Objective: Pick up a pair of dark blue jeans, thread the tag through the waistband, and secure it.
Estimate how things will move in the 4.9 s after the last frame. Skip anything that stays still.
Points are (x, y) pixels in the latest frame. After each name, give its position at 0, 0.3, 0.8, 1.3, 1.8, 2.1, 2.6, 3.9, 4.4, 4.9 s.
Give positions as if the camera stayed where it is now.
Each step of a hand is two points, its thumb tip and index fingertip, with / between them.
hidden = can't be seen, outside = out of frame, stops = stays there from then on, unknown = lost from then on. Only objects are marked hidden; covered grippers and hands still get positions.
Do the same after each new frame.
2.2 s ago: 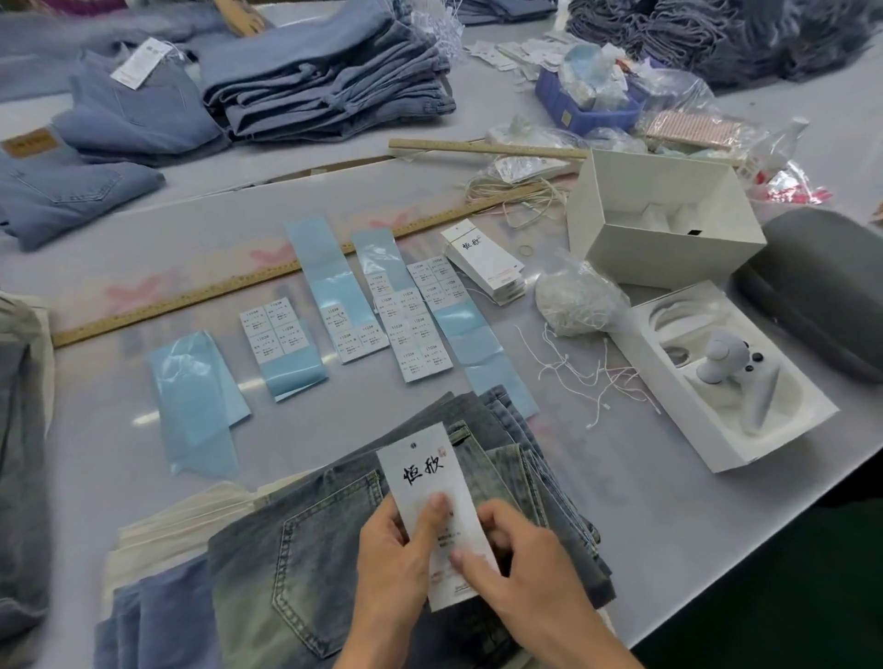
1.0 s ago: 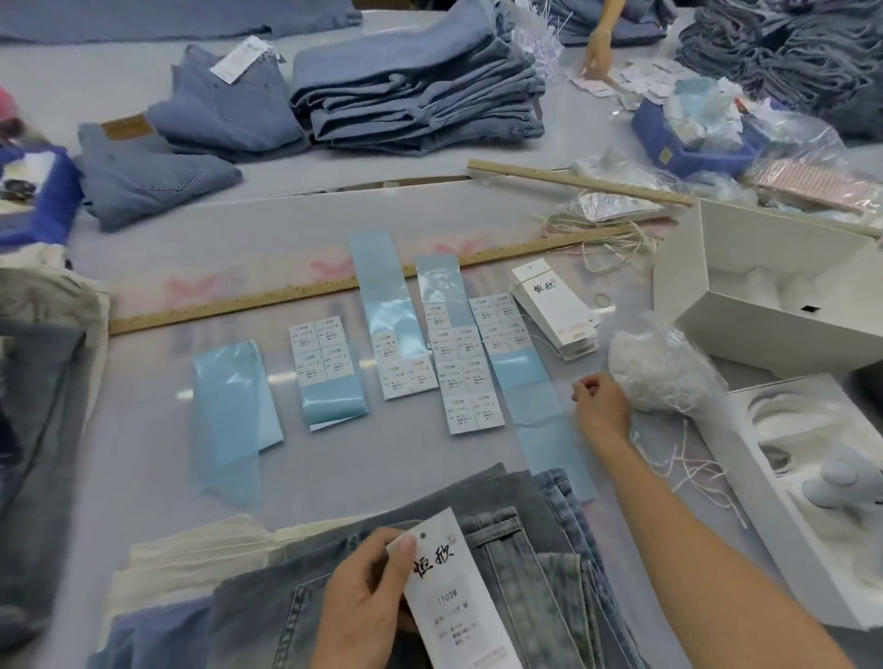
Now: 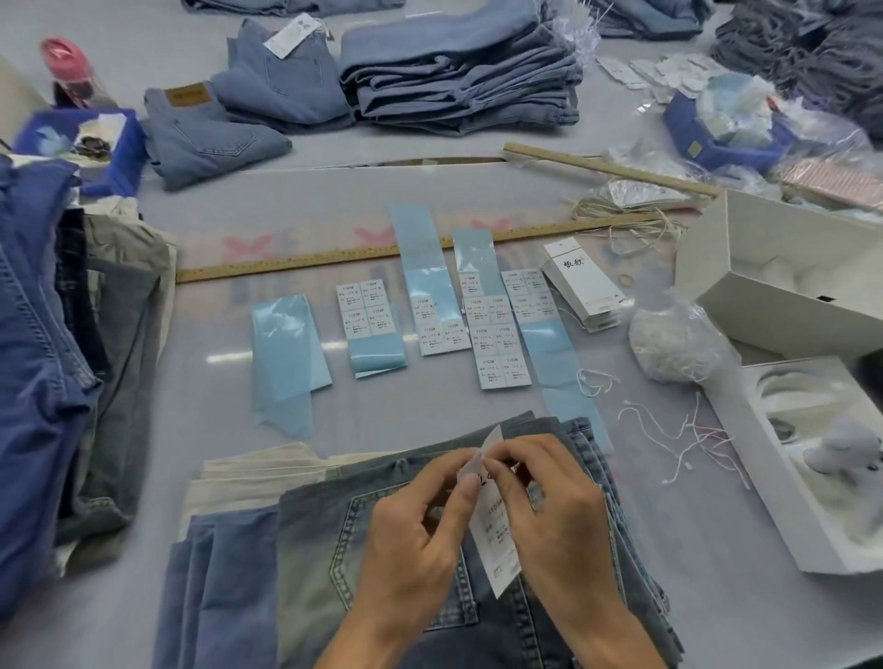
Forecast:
white paper hang tag: (493, 517) (480, 499) (477, 492) (569, 464) (615, 552) (636, 593) (604, 600) (473, 527) (501, 534) (509, 515)
white tag string: (486, 466) (468, 464) (435, 448) (522, 418) (547, 468) (528, 465) (522, 474) (502, 444) (548, 459) (532, 464)
left hand: (475, 476)/(488, 450) (444, 472)/(463, 464) (411, 447)/(419, 453) (513, 417)/(517, 411) (529, 450)/(524, 456) (509, 448)/(520, 454) (501, 469)/(524, 463) (489, 413)/(491, 417) (535, 457)/(537, 458) (524, 464)/(524, 443)
right hand: (490, 461)/(486, 459) (474, 469)/(475, 466) (485, 466)/(484, 439) (525, 426)/(518, 410) (536, 481)/(540, 460) (529, 480)/(530, 467) (518, 485)/(522, 464) (534, 508)/(534, 501) (557, 469)/(553, 451) (541, 468)/(538, 451)

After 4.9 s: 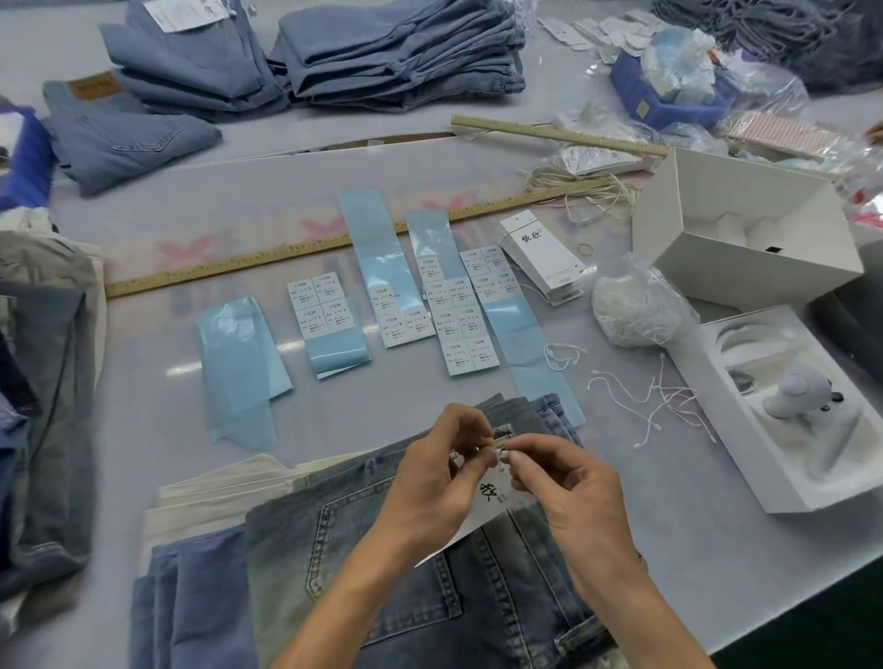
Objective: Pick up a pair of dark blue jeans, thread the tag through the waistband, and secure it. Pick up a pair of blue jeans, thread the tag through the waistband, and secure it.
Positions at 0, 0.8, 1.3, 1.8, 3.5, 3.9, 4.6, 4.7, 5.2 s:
white paper hang tag: (480, 508) (475, 508) (459, 506) (454, 504) hidden hidden hidden hidden hidden
dark blue jeans: (8, 448) (8, 448) (8, 448) (8, 448) (379, 538) (416, 577) (393, 562) (393, 562) (426, 567)
left hand: (493, 452)/(489, 432) (502, 458)/(487, 439) (457, 455)/(459, 447) outside outside/(65, 642) (148, 642)/(141, 660) (571, 571)/(566, 509) (568, 578)/(565, 516) (587, 424)/(587, 386)
right hand: (509, 454)/(505, 437) (506, 464)/(500, 450) (511, 463)/(501, 443) (322, 503)/(302, 493) (650, 486)/(646, 441) (646, 591)/(657, 536) (580, 542)/(593, 486) (580, 544)/(600, 485) (618, 607)/(614, 623)

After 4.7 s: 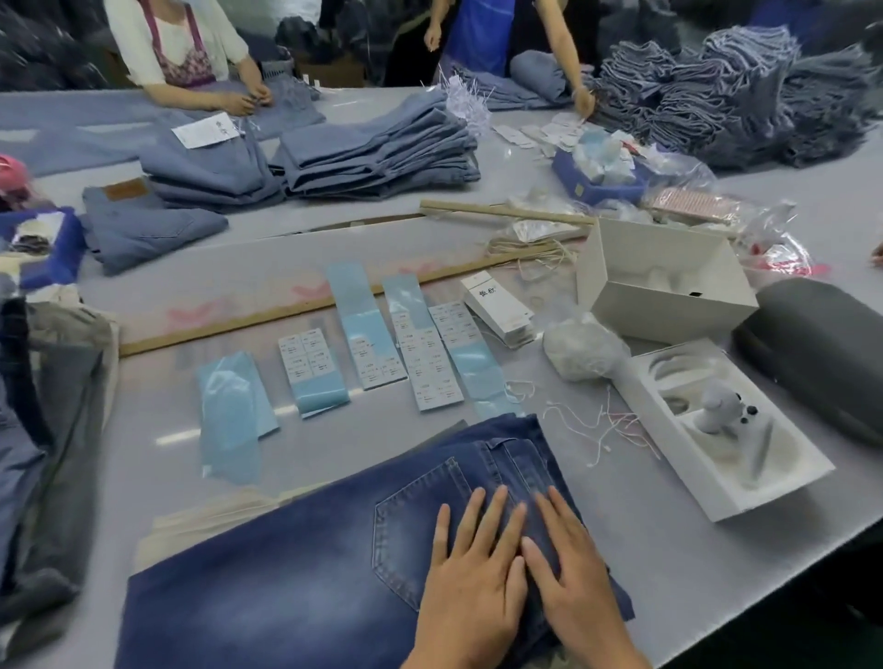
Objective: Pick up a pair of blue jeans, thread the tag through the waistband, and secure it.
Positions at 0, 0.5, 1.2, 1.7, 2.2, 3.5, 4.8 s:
dark blue jeans: (362, 566) (392, 569) (404, 584) (386, 589) (387, 591) (374, 596) (481, 453)
left hand: (516, 569)/(514, 517) (502, 413)/(507, 389) (511, 534)/(490, 524) (466, 517)/(474, 526) (465, 499)/(467, 482) (450, 535)/(523, 548) (483, 430)/(489, 437)
right hand: (525, 538)/(540, 486) (545, 574)/(538, 581) (560, 630)/(555, 632) (559, 627)/(540, 630) (507, 540)/(497, 537) (533, 596)/(530, 591) (490, 464)/(503, 436)

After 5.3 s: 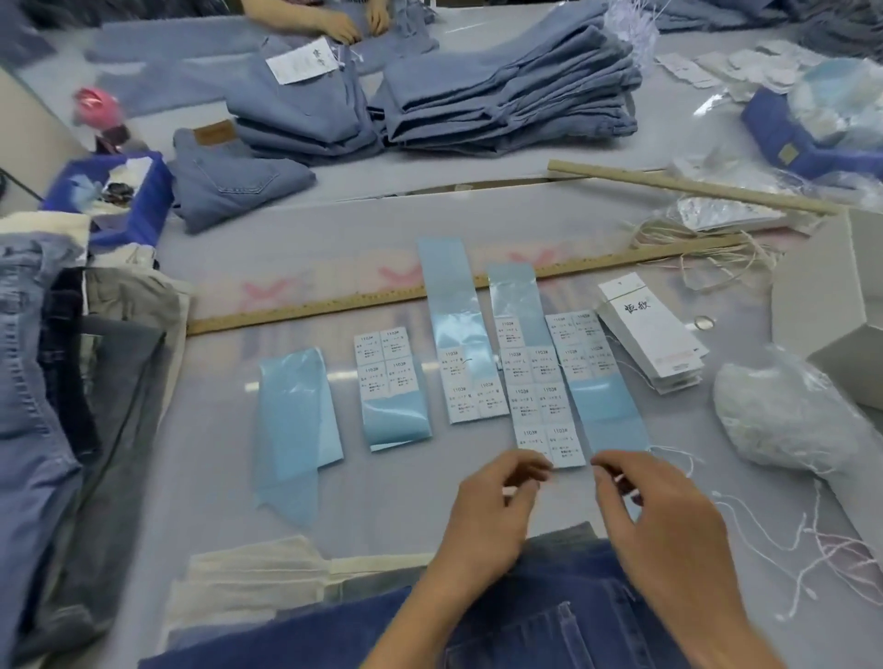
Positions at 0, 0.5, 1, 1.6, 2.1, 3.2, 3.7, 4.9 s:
white paper hang tag: (653, 323) (653, 323) (653, 323) (653, 323) (653, 323) (669, 322) (663, 325) outside
small white size sticker: (454, 367) (454, 367) (454, 367) (452, 361) (734, 306) (795, 456) (815, 467) outside
left hand: (529, 481)/(554, 469) (459, 389)/(456, 320) (460, 390)/(452, 325) (460, 393)/(450, 323) (459, 392)/(475, 332) (669, 341)/(658, 344) (657, 302)/(659, 303) outside
right hand: (595, 485)/(587, 470) (465, 352)/(465, 340) (467, 350)/(468, 347) (463, 344)/(463, 345) (753, 326)/(758, 318) (836, 475)/(839, 471) (856, 488)/(855, 483) outside

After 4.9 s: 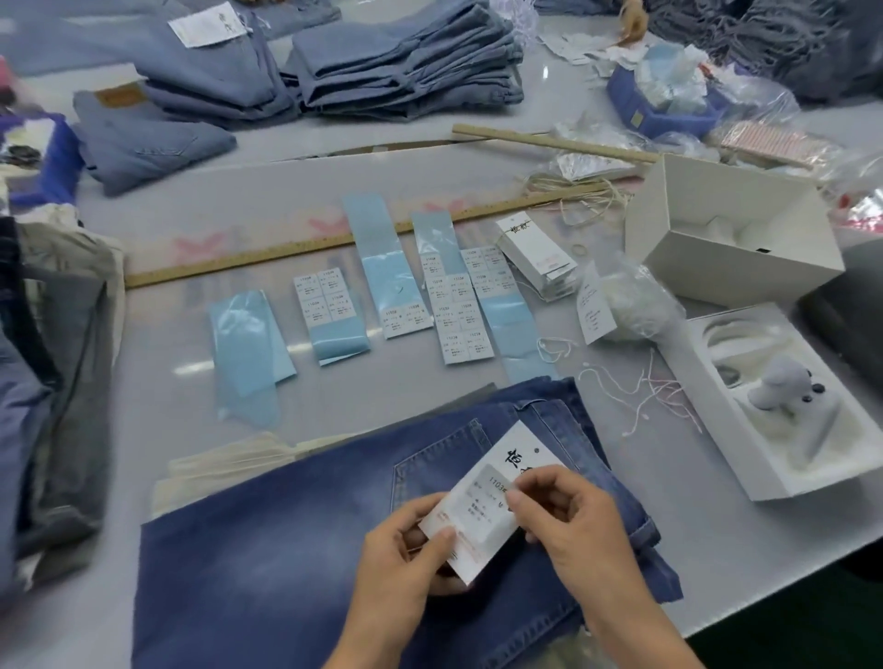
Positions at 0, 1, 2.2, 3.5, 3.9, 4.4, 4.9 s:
white paper hang tag: (490, 499) (463, 518) (454, 494) (469, 493) (463, 496) (446, 523) hidden
small white size sticker: (483, 502) (461, 514) (453, 508) (469, 495) (459, 503) (443, 522) hidden
white tag string: (596, 379) (596, 379) (594, 373) (460, 428) (445, 431) (439, 450) (411, 372)
left hand: (450, 539)/(453, 507) (462, 531)/(454, 502) (452, 493)/(458, 461) (431, 448)/(432, 422) (436, 454)/(440, 426) (423, 449)/(421, 449) (365, 408)/(366, 416)
right hand: (503, 497)/(510, 492) (468, 512)/(506, 450) (600, 382)/(605, 375) (458, 429)/(459, 430) (446, 434)/(444, 436) (426, 454)/(426, 450) (458, 440)/(466, 385)

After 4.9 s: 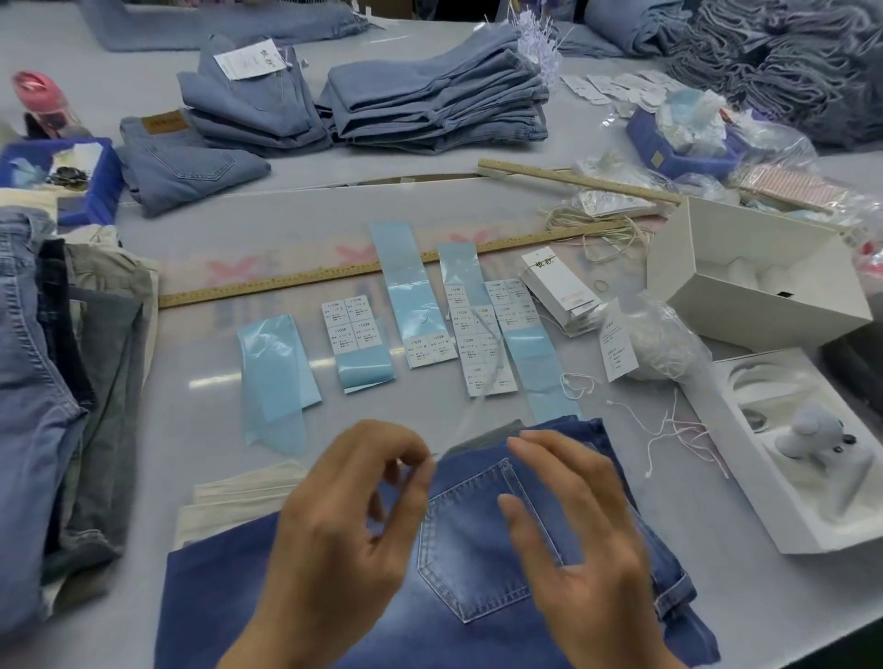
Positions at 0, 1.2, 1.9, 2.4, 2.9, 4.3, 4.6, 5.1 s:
white paper hang tag: hidden hidden (648, 511) (652, 509) (648, 492) (640, 485) (554, 508) (556, 512)
small white size sticker: hidden hidden hidden hidden hidden (646, 487) (554, 508) (557, 512)
white tag string: (462, 421) (572, 441) (557, 436) (558, 435) (552, 428) (531, 408) (530, 417) (553, 423)
left hand: (422, 459)/(423, 467) (567, 437)/(575, 428) (542, 436)/(562, 429) (547, 425)/(553, 414) (541, 427)/(550, 426) (492, 368)/(499, 368) (515, 372)/(520, 374) (553, 392)/(559, 390)
right hand: (509, 492)/(518, 437) (570, 447)/(568, 455) (559, 447)/(556, 434) (567, 437)/(556, 430) (555, 430)/(551, 425) (606, 414)/(601, 411) (571, 479)/(588, 441) (558, 451)/(558, 442)

